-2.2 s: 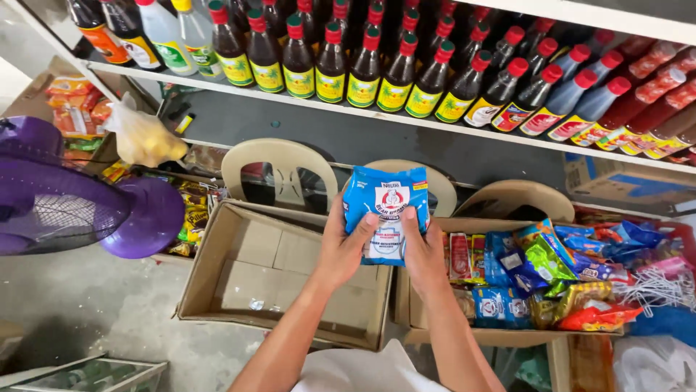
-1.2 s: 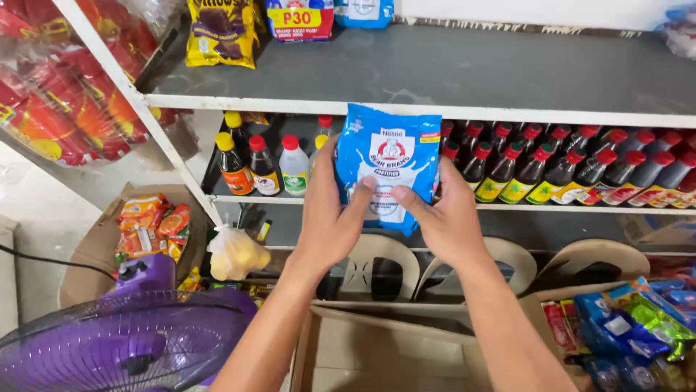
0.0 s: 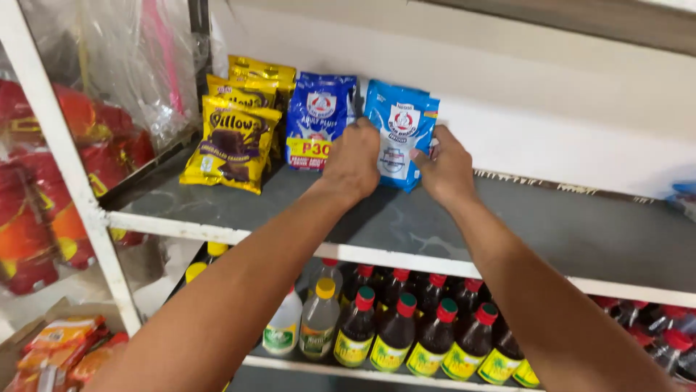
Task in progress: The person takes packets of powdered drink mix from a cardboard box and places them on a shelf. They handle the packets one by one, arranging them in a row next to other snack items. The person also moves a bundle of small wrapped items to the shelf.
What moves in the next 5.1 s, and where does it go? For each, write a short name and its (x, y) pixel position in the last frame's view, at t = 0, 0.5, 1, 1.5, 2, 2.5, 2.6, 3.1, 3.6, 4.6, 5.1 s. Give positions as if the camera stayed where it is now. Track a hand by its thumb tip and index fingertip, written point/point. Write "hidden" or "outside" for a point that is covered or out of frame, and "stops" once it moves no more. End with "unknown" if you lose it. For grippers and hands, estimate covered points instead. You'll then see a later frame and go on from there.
light blue Bear Brand milk packet: (400, 136) (397, 118) (397, 117) (394, 112) (388, 119) (388, 119) (388, 119) (388, 119) hidden hidden hidden
left hand: (366, 164)/(362, 132) (369, 122)/(364, 116) (374, 148)/(388, 107) (380, 121)/(389, 92) (418, 188)/(392, 164) (594, 313)/(510, 246) outside/(601, 290) outside outside outside outside
right hand: (413, 149)/(425, 135) (415, 138)/(429, 123) (397, 159)/(402, 117) (401, 161)/(404, 104) (453, 193)/(466, 171) (583, 332)/(552, 267) (658, 364)/(576, 300) outside outside outside outside

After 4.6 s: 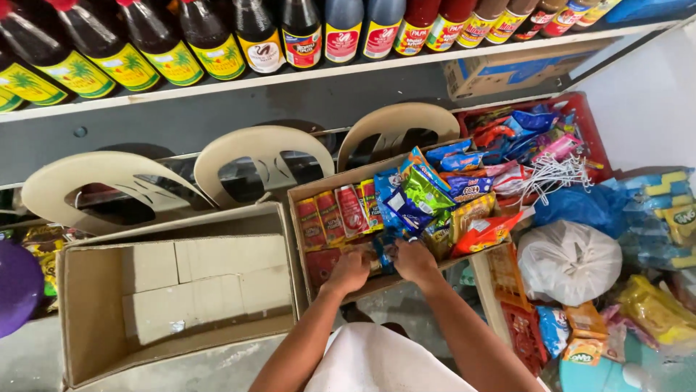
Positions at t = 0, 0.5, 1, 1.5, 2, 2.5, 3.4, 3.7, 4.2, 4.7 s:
light blue Bear Brand milk packet: (388, 250) (393, 244) (391, 246) (359, 238) (394, 228) (350, 228) (354, 255) (366, 232) (165, 268) outside
light blue Bear Brand milk packet: (372, 258) (378, 250) (379, 259) (343, 257) (362, 246) (333, 241) (331, 229) (304, 216) (84, 265) outside
left hand: (366, 261)/(364, 256) (383, 254)/(370, 251) (379, 248)/(375, 250) (340, 238)/(334, 244) (339, 234)/(344, 240) (336, 215)/(330, 216) (324, 247)/(318, 243) (301, 239)/(302, 226) (39, 262)/(83, 230) outside
right hand: (398, 257)/(398, 248) (400, 256)/(396, 249) (390, 251)/(389, 237) (348, 245)/(344, 234) (390, 227)/(396, 219) (353, 212)/(358, 206) (367, 245)/(361, 220) (378, 223)/(371, 209) (217, 271)/(175, 247) (12, 360)/(37, 286)

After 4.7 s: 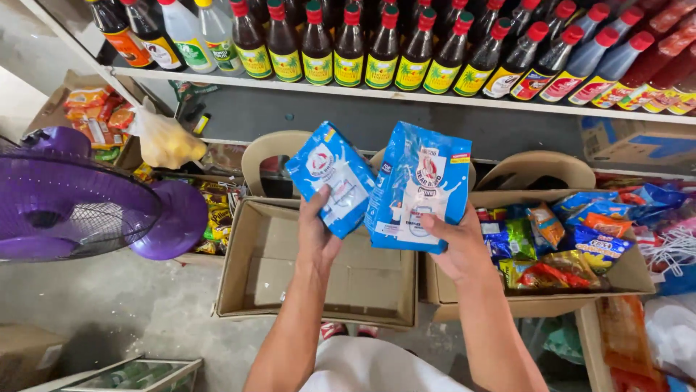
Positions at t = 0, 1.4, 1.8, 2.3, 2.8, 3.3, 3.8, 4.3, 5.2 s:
light blue Bear Brand milk packet: (422, 187) outside outside outside outside outside outside outside outside
light blue Bear Brand milk packet: (332, 180) outside outside outside outside outside outside outside outside
left hand: (333, 191)/(327, 169) outside outside outside outside outside outside outside outside
right hand: (420, 222)/(424, 182) outside outside outside outside outside outside outside outside

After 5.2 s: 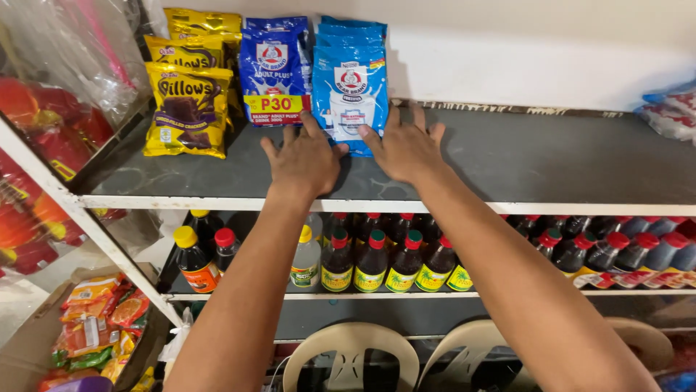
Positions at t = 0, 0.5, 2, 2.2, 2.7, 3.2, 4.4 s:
blue Mr. Chips snack packet: hidden hidden (686, 369) (686, 369) (686, 369) (686, 369) outside
left hand: (347, 148)/(300, 113) (349, 123)/(280, 97) outside outside outside outside outside
right hand: (361, 132)/(390, 103) (402, 172)/(428, 146) outside outside outside outside outside

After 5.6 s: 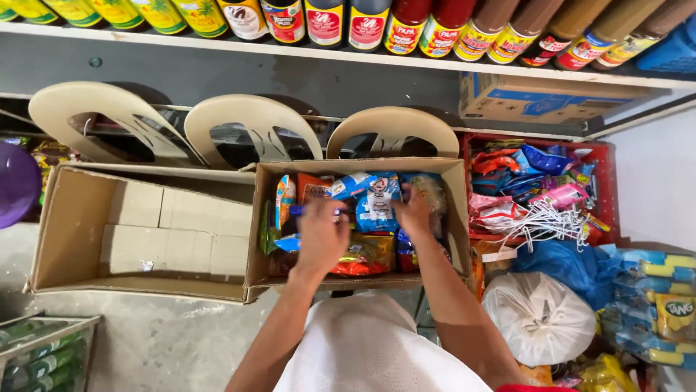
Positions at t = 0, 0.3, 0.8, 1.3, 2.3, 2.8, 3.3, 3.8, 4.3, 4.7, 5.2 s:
light blue Bear Brand milk packet: (377, 204) (377, 204) (377, 198) (382, 196) (165, 219) (39, 159) outside outside outside outside outside
blue Mr. Chips snack packet: (350, 185) (304, 194) (316, 194) stops
blue Mr. Chips snack packet: (291, 242) (297, 255) stops
left hand: (344, 218)/(341, 207) (362, 248)/(366, 238) (376, 214)/(353, 210) (378, 206)/(374, 196) (123, 228)/(139, 199) outside outside outside unknown
right hand: (391, 201)/(403, 187) (357, 210)/(347, 185) (388, 217)/(399, 208) (389, 210)/(388, 208) (144, 225)/(159, 210) (0, 184)/(24, 152) outside outside outside outside outside

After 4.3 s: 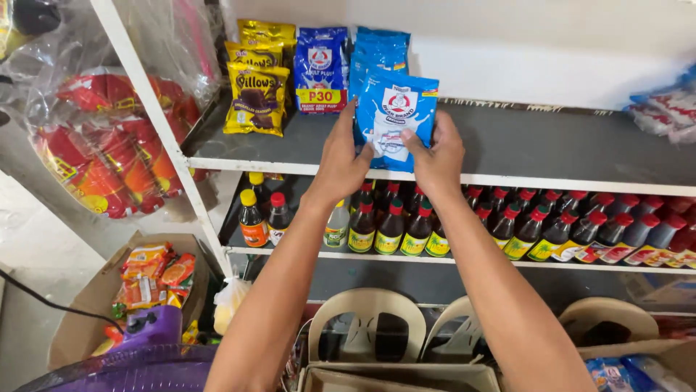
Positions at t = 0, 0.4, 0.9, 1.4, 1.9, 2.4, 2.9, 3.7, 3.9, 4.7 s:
light blue Bear Brand milk packet: (396, 121) (375, 110) (376, 107) (372, 103) (375, 106) (375, 106) hidden hidden hidden hidden
left hand: (370, 147)/(353, 99) (355, 141)/(336, 103) (376, 154)/(333, 96) (371, 150)/(346, 90) (376, 153)/(357, 99) (511, 272)/(504, 265) (648, 343)/(628, 358) outside outside (651, 382)/(630, 371)
right hand: (405, 132)/(416, 116) (375, 151)/(402, 97) (371, 146)/(416, 86) (368, 145)/(387, 91) (399, 147)/(429, 100) (559, 292)/(543, 284) outside/(685, 362) outside outside (694, 362)/(674, 360)

